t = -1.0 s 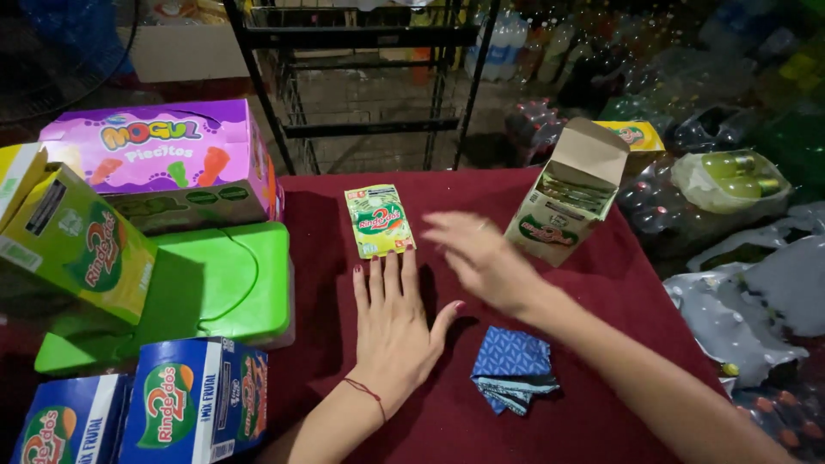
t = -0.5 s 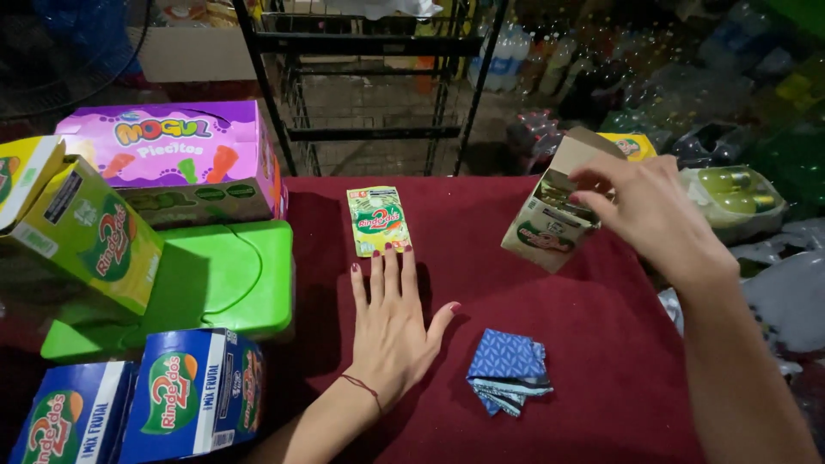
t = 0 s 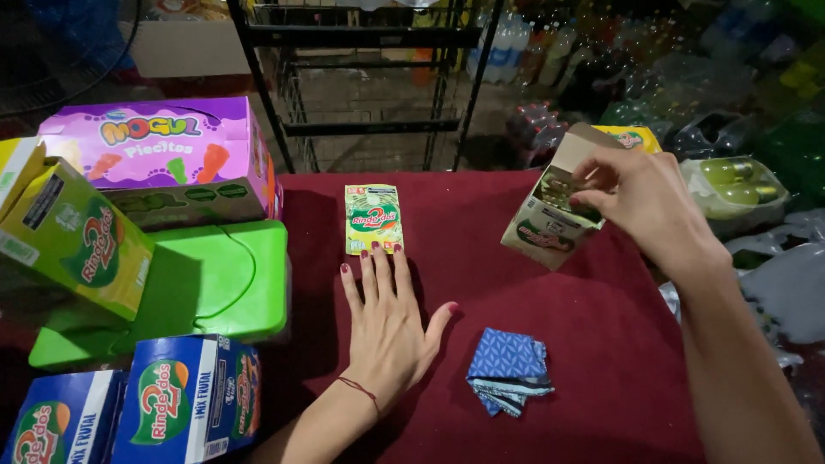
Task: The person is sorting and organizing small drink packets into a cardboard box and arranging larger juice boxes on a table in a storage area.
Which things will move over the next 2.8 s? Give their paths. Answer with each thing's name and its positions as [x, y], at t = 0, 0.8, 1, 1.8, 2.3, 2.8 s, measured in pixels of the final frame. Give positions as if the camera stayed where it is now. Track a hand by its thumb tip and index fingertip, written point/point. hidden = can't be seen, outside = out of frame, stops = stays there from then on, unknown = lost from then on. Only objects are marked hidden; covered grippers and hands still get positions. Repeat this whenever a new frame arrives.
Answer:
green and yellow drink packet: hidden [453, 267] [434, 245] [442, 233] [443, 236] [436, 218]
left hand: [454, 304]/[396, 249] [454, 302]/[455, 286] [432, 283]/[425, 304] [448, 297]/[398, 243] [446, 299]/[392, 254] [441, 296]/[393, 250]
right hand: [572, 203]/[577, 190] [463, 240]/[454, 226] [457, 229]/[464, 176] [458, 237]/[452, 209] [441, 281]/[436, 271] [440, 264]/[438, 249]

